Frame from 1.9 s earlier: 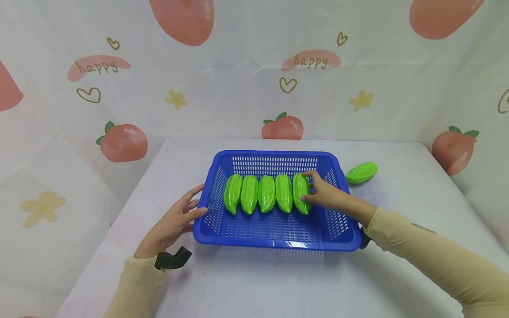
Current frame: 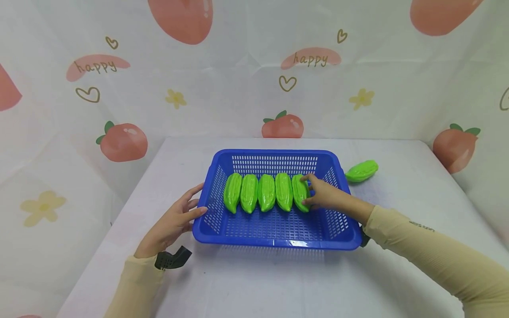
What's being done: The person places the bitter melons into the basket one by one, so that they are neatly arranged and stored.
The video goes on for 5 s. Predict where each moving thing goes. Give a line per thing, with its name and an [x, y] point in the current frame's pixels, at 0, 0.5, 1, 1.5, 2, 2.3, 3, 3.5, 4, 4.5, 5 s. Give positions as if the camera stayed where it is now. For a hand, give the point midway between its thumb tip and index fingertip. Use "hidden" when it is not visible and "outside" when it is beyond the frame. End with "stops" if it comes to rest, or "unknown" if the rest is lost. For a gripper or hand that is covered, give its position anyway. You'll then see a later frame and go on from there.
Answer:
right hand: [299, 193] [299, 192] [299, 192] [300, 193] [300, 192] [300, 192] [301, 181] [306, 170] [333, 159] [356, 148] [374, 148]

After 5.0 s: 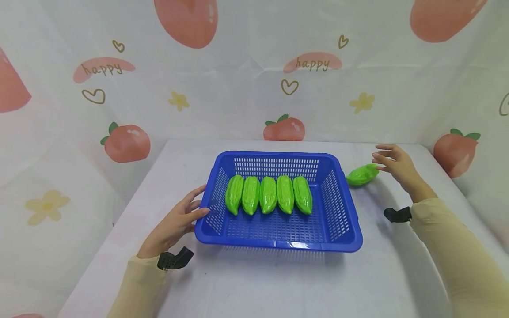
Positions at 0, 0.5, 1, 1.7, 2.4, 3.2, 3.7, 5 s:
green bitter melon: [363, 175] [363, 175] [362, 175] [361, 174] [368, 154] [348, 150] [332, 166] [322, 188]
right hand: [375, 152] [377, 163] [372, 168] [366, 165] [380, 143] [364, 140] [344, 154] [326, 177]

